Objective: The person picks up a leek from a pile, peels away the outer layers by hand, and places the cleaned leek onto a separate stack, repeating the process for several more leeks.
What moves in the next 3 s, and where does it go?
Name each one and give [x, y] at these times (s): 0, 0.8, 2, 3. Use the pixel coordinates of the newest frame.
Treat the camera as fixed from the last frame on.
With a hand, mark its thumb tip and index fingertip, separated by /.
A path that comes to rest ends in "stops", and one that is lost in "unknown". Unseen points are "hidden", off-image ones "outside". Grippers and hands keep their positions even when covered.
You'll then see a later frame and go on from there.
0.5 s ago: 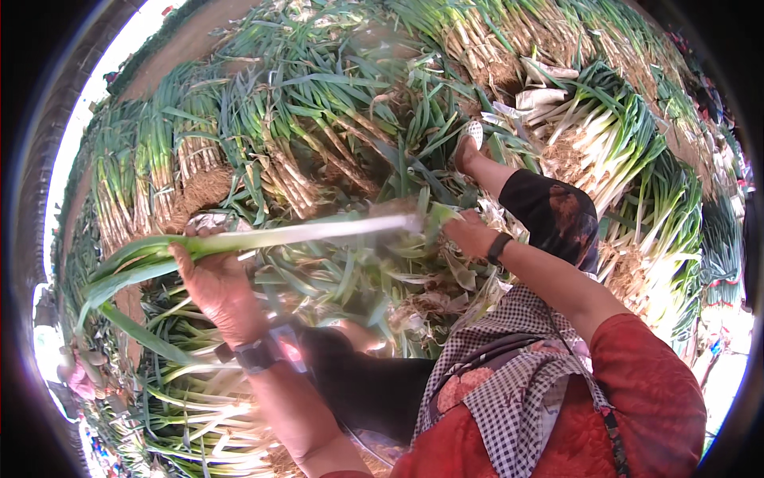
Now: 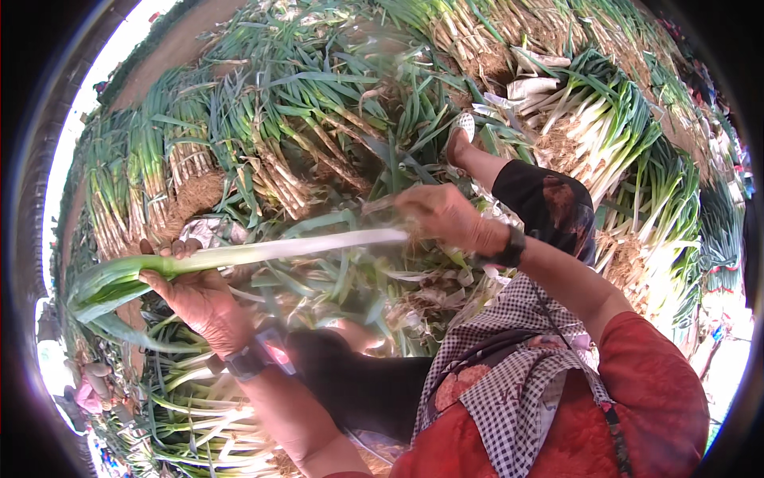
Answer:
long leek with white stalk and green leaves: [245, 253] [247, 264] [227, 263] [206, 444]
left hand: [146, 278]/[153, 243] [136, 283]/[149, 253] [181, 268]/[174, 262] [145, 437]/[145, 437]
right hand: [408, 214]/[405, 210] [388, 229]/[388, 231] [456, 243]/[453, 236] [420, 240]/[425, 237]

